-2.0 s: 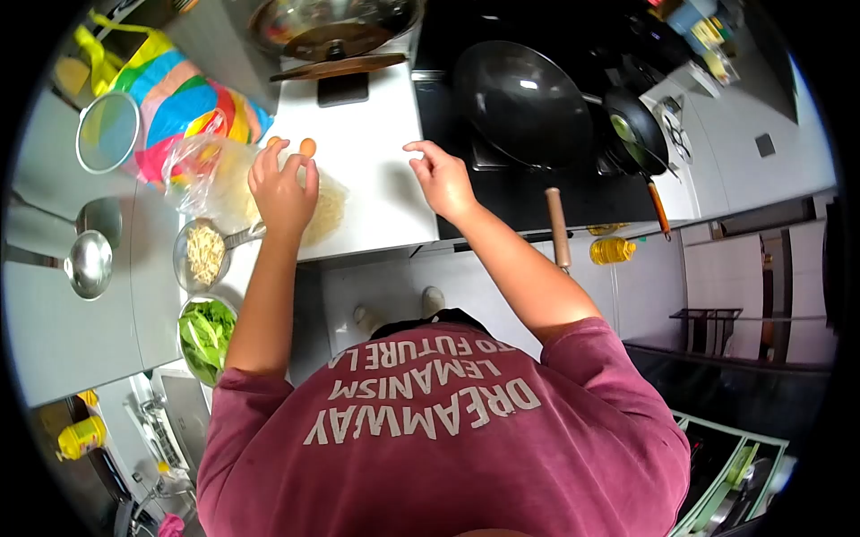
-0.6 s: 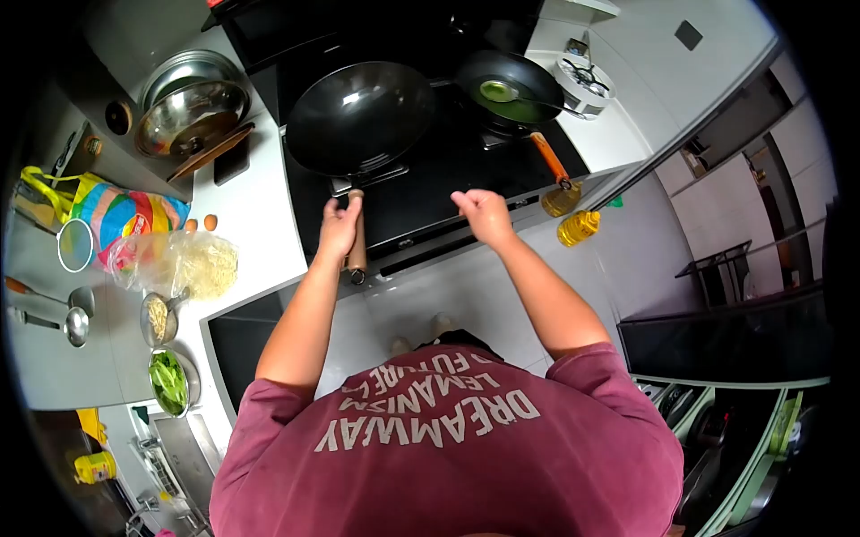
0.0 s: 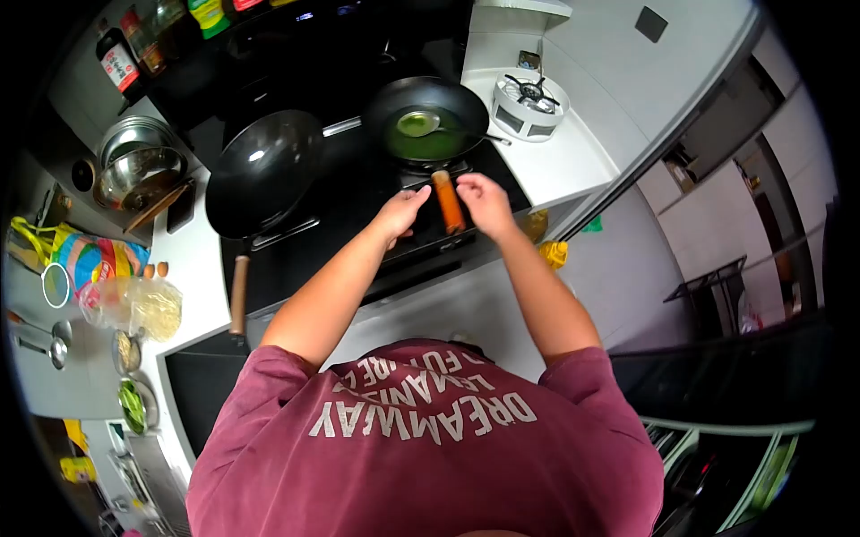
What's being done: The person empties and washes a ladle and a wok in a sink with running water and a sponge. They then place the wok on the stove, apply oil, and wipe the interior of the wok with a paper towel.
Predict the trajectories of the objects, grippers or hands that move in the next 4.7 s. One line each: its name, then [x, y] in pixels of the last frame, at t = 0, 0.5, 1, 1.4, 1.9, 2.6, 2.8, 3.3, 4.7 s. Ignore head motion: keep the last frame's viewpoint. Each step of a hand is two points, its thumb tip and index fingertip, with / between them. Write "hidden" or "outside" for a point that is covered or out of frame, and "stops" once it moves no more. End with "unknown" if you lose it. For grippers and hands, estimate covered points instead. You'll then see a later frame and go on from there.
black wok with orange handle: [426, 121] [424, 123] [346, 133] [188, 352] [164, 494] [150, 514] [155, 508] [154, 495] [168, 476]
steel ladle: [430, 126] [430, 128] [360, 134] [209, 304] [166, 474] [124, 475] [125, 470] [137, 449] [160, 479]
left hand: [430, 187]/[423, 199] [460, 205]/[456, 211] [397, 296]/[389, 298] [302, 505]/[299, 505] outside outside outside outside [153, 515]/[154, 523]
right hand: [460, 188]/[461, 182] [466, 200]/[460, 202] [426, 239]/[422, 242] [264, 345]/[302, 384] [178, 484]/[190, 488] [126, 466]/[135, 465] [127, 467]/[135, 467] [132, 457]/[137, 451] [125, 473]/[129, 474]

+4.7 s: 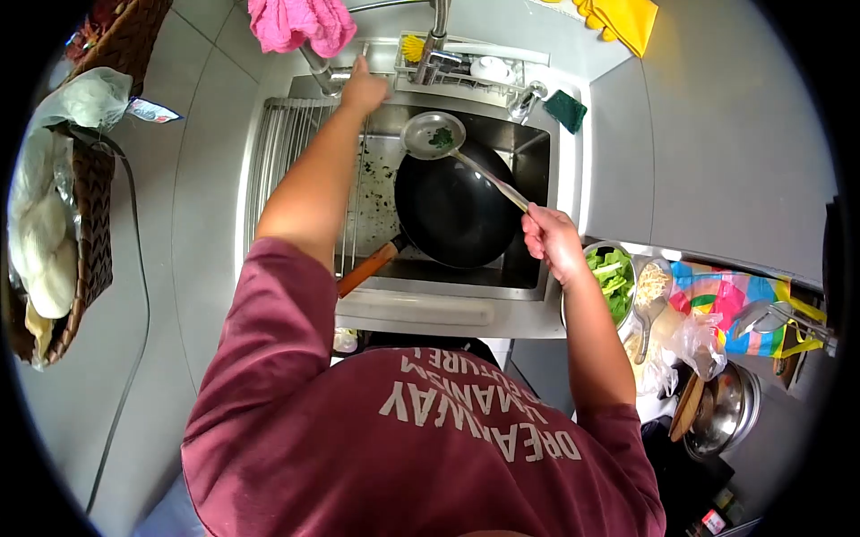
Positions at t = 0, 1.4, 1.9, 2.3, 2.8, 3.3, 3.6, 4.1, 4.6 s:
steel ladle: [454, 152] [418, 201] [424, 172] [439, 184] [447, 170] [429, 153] [426, 163] [409, 178] [445, 189]
chrome faucet spout: [433, 56] [445, 60] [451, 73] [446, 73] [443, 73] [446, 72] [449, 75] [438, 57] [438, 57]
left hand: [382, 83]/[358, 61] [401, 228]/[408, 244] [411, 217]/[413, 239] [414, 218]/[415, 246] [408, 212]/[408, 240] [390, 201]/[380, 214] [388, 208]/[375, 214] [369, 223]/[358, 225] [404, 234]/[399, 235]
right hand: [532, 202]/[530, 228] [421, 82]/[446, 44] [439, 93]/[455, 53] [431, 92]/[446, 54] [426, 100]/[445, 60] [432, 97]/[451, 56] [429, 101]/[452, 59] [471, 106]/[472, 104] [513, 110]/[511, 106]

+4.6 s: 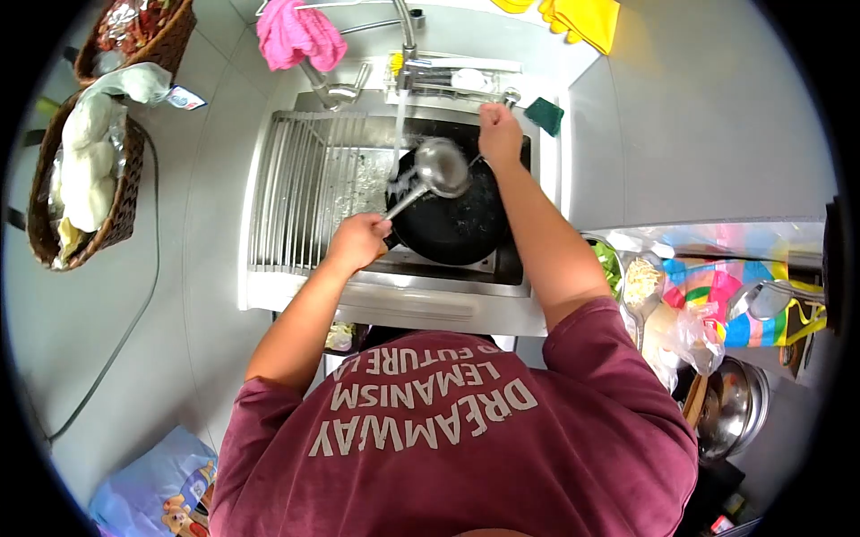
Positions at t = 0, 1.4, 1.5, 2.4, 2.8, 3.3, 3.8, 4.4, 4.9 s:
steel ladle: [425, 185] [416, 171] [408, 172] [390, 179] [395, 180] [392, 183] [402, 182] [391, 170] [399, 178]
dark green sponge: [544, 115] [545, 120] [543, 125] [397, 165] [414, 157] [398, 163] [423, 145] [404, 168] [425, 134]
left hand: [387, 225]/[384, 227] [377, 208]/[371, 204] [370, 210]/[364, 205] [356, 210]/[351, 207] [361, 213]/[354, 210] stops
right hand: [484, 113]/[484, 110] [547, 124]/[552, 117] [553, 125]/[556, 119] [404, 169]/[405, 168] [414, 165]/[418, 161] [412, 157]/[405, 154] [421, 152]/[424, 145] [415, 171]/[411, 166] [426, 152]/[422, 146]

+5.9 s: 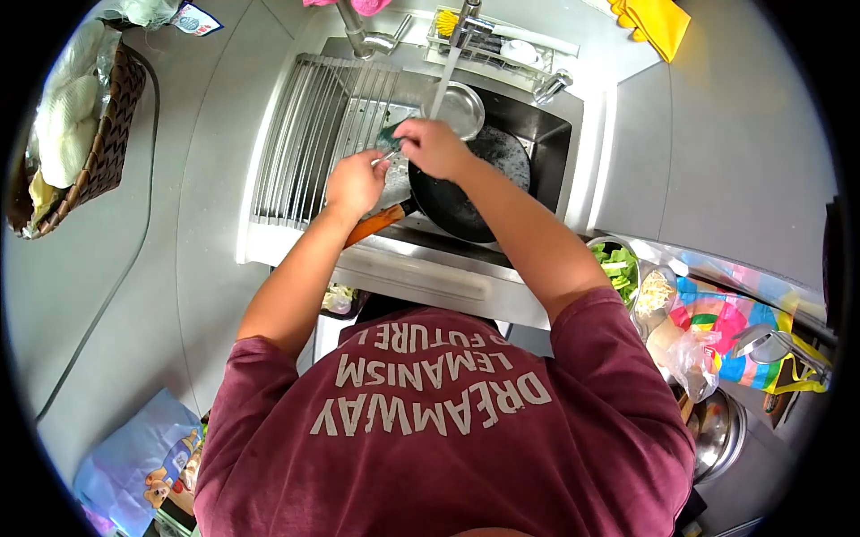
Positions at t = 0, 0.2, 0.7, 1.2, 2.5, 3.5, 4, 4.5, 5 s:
steel ladle: [437, 126] [436, 121] [426, 141] [433, 151] [414, 120] [426, 122] [415, 130] [421, 131] [442, 131]
dark green sponge: [391, 137] [380, 141] [452, 102] [432, 131] [425, 120] [462, 87] [414, 102] [436, 98] [463, 98]
left hand: [386, 161]/[379, 156] [389, 160]/[382, 155] [380, 174]/[373, 167] [390, 175]/[380, 171] [373, 169]/[366, 170] [387, 165]/[381, 180] [381, 166]/[373, 181] [388, 168]/[383, 182] [396, 173]/[392, 184]
right hand: [408, 140]/[402, 133] [396, 146]/[391, 137] [453, 109]/[454, 103] [444, 131]/[437, 124] [437, 142]/[431, 122] [450, 82]/[455, 77] [410, 120]/[403, 104] [419, 121]/[426, 95] [460, 86]/[454, 84]

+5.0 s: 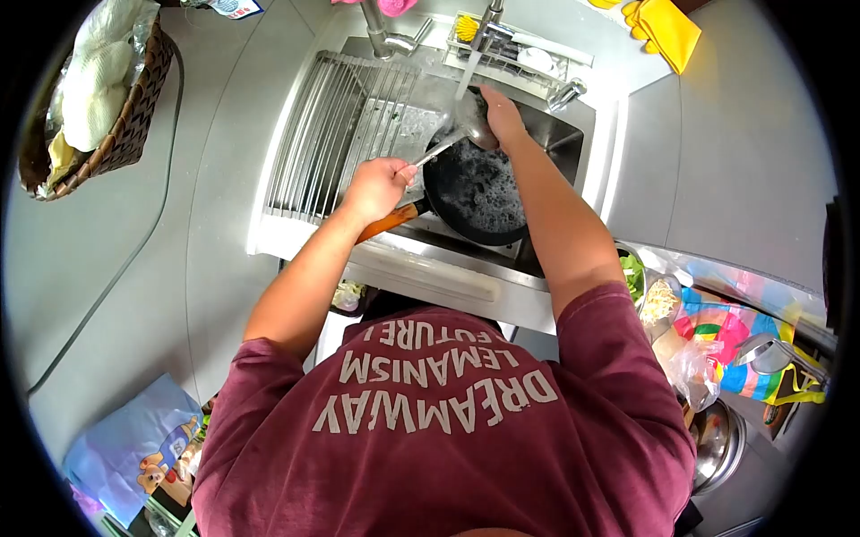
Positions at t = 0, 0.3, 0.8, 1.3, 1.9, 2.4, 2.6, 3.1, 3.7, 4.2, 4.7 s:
steel ladle: [460, 132] [446, 119] [447, 137] [447, 111] [453, 111] [453, 130] [444, 109] [465, 127] [453, 131] [462, 118] [510, 62]
dark green sponge: [480, 102] [490, 101] [440, 110] [442, 107] [422, 139] [479, 97] [469, 108] [496, 101] [465, 109] [586, 115] [607, 113]
left hand: [413, 170]/[408, 181] [411, 164]/[408, 182] [413, 171]/[405, 183] [417, 152]/[414, 168] [415, 155]/[414, 171] [400, 176]/[396, 193] [398, 160]/[394, 172] [412, 153]/[400, 155] [404, 156]/[395, 159] [409, 150]/[407, 161] [457, 96]/[461, 100]
right hand: [477, 90]/[471, 88] [481, 105]/[497, 95] [442, 115]/[434, 104] [441, 128]/[434, 115] [437, 150]/[428, 140] [474, 93]/[473, 89] [458, 104]/[461, 102] [488, 113]/[492, 94] [462, 112]/[456, 102] [599, 108]/[597, 110] [540, 92]/[543, 78]

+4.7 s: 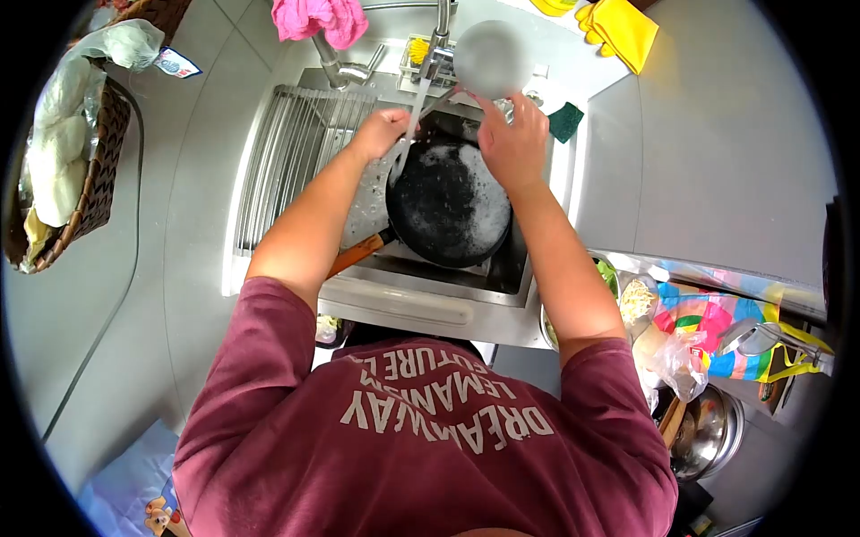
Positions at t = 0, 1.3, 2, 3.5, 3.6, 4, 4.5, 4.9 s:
steel ladle: [464, 83] [441, 137] [461, 179] [525, 149] [518, 198] [503, 232] [654, 430] [723, 445]
left hand: [412, 123]/[416, 126] [355, 109]/[370, 110] [426, 129]/[431, 135] [394, 195]/[391, 173] [394, 213]/[394, 193] [409, 247]/[414, 216] [692, 444]/[715, 422] [750, 449]/[770, 437]
right hand: [492, 113]/[494, 99] [397, 135]/[391, 118] [459, 170]/[454, 170] [565, 151]/[539, 159] [529, 179]/[526, 185] [528, 227]/[517, 231] [712, 420]/[701, 416] [767, 439]/[762, 432]

